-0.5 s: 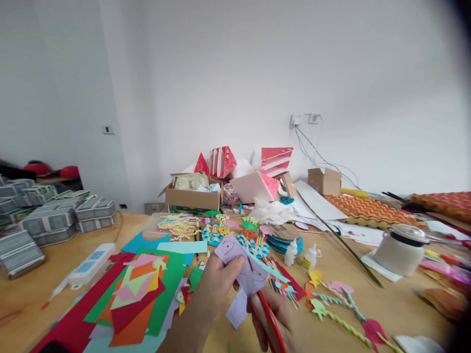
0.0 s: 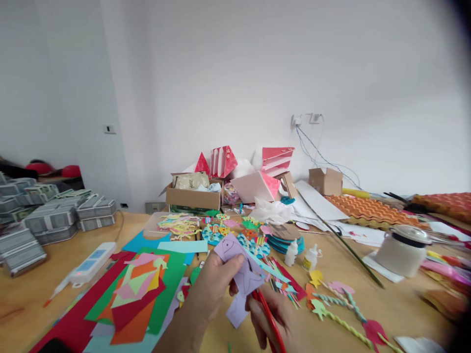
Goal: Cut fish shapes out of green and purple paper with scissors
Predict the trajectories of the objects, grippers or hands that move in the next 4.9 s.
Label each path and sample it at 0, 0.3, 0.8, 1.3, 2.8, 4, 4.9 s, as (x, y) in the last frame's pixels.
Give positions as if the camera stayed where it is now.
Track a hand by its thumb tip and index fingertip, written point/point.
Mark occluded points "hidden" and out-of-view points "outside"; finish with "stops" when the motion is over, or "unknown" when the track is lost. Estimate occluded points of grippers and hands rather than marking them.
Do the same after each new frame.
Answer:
purple paper fish cutout: (242, 265) (242, 265) (243, 267) (242, 267) (242, 269) (241, 272) (240, 274)
left hand: (244, 256)/(242, 267) (244, 256)/(244, 268) (248, 258)/(246, 268) (247, 259)/(247, 268) (244, 256)/(241, 262) (243, 258)/(244, 264) (246, 256)/(247, 259)

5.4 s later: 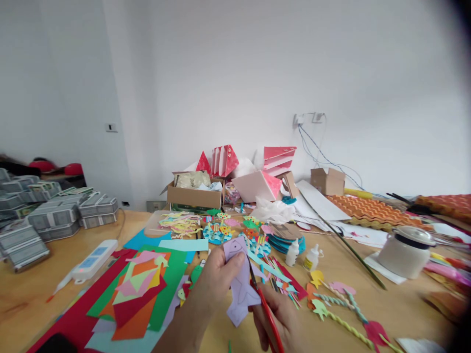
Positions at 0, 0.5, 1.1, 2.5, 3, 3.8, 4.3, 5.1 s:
purple paper fish cutout: (241, 273) (242, 274) (240, 276) (239, 279) (238, 278) (239, 280) (240, 282) (241, 283)

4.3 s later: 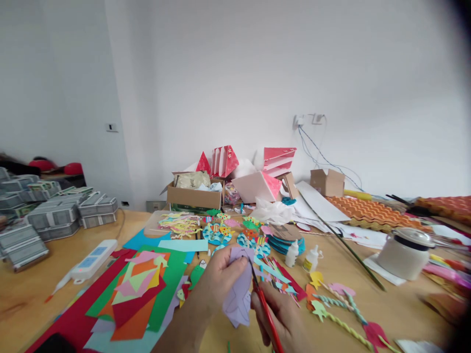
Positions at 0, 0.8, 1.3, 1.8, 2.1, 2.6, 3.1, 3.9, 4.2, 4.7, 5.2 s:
purple paper fish cutout: (240, 282) (240, 284) (239, 284) (239, 285) (237, 286) (239, 288) (239, 288) (236, 299) (238, 319) (240, 312) (240, 317)
red-handled scissors: (263, 303) (263, 303) (263, 303) (262, 302) (263, 303) (263, 305) (264, 304) (264, 310) (291, 341) outside (282, 279)
left hand: (251, 256)/(252, 262) (252, 257)/(249, 264) (249, 256)/(249, 262) (250, 257)/(248, 267) (248, 257)/(250, 264) (250, 258)/(249, 268) (252, 259)/(249, 269) (254, 266)/(248, 274) (258, 284)/(252, 294) (261, 292)/(264, 279) (263, 312)/(268, 263)
right hand: (249, 289)/(257, 317) (249, 289)/(254, 316) (249, 290)/(257, 317) (249, 290)/(256, 316) (249, 288)/(259, 315) (250, 290)/(255, 318) (250, 291)/(258, 319) (249, 294)/(258, 324) (270, 322)/outside (313, 349)/outside (259, 292)/(272, 286)

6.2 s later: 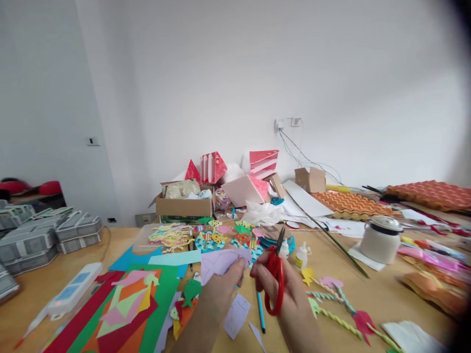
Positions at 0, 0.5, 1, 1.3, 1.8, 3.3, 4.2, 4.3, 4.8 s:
purple paper fish cutout: (224, 263) (214, 265) (217, 267) (218, 269) (219, 269) (218, 263) stops
red-handled scissors: (275, 272) (254, 298) (257, 300) stops
left hand: (239, 257)/(239, 278) (230, 254)/(240, 276) (234, 257)/(241, 277) stops
right hand: (257, 264)/(256, 268) (241, 289)/(244, 314) (242, 289)/(246, 318) (245, 288)/(246, 318) (243, 289)/(245, 318) (245, 292)/(253, 322) (246, 295)/(246, 321) stops

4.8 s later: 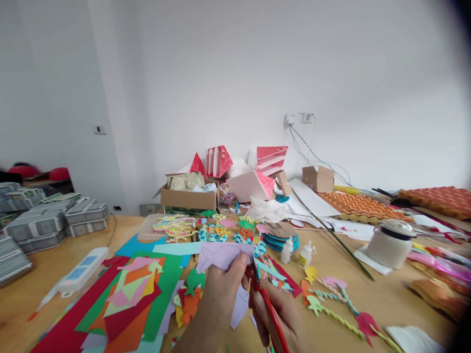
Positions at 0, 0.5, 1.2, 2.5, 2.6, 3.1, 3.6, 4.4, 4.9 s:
purple paper fish cutout: (224, 255) (224, 253) (224, 248) (225, 251) (225, 250) (225, 247) stops
left hand: (242, 252)/(246, 272) (243, 253)/(245, 272) (243, 255)/(249, 267) (243, 255)/(247, 272) (245, 255)/(248, 270) (244, 255)/(250, 269) (242, 254)/(252, 266) (239, 252)/(241, 261) (237, 252)/(241, 260)
right hand: (252, 288)/(251, 314) (253, 288)/(254, 315) (252, 289)/(252, 314) (252, 288)/(254, 314) (252, 288)/(253, 314) (249, 289)/(256, 316) (245, 291)/(259, 315) stops

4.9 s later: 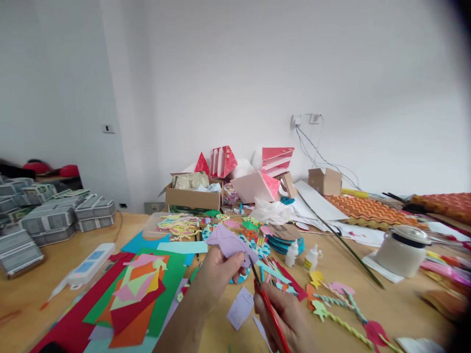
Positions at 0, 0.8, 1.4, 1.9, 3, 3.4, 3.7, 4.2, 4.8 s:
purple paper fish cutout: (232, 244) (234, 247) (234, 246) (235, 246) (238, 246) stops
left hand: (242, 253)/(246, 260) (245, 258)/(250, 268) (243, 255)/(244, 265) (243, 258)/(246, 268) (250, 257)/(252, 272) (252, 255)/(254, 272) stops
right hand: (254, 291)/(264, 320) (250, 290)/(265, 318) (250, 291)/(263, 317) (250, 293)/(264, 316) (248, 290)/(260, 315) (251, 287)/(259, 313) stops

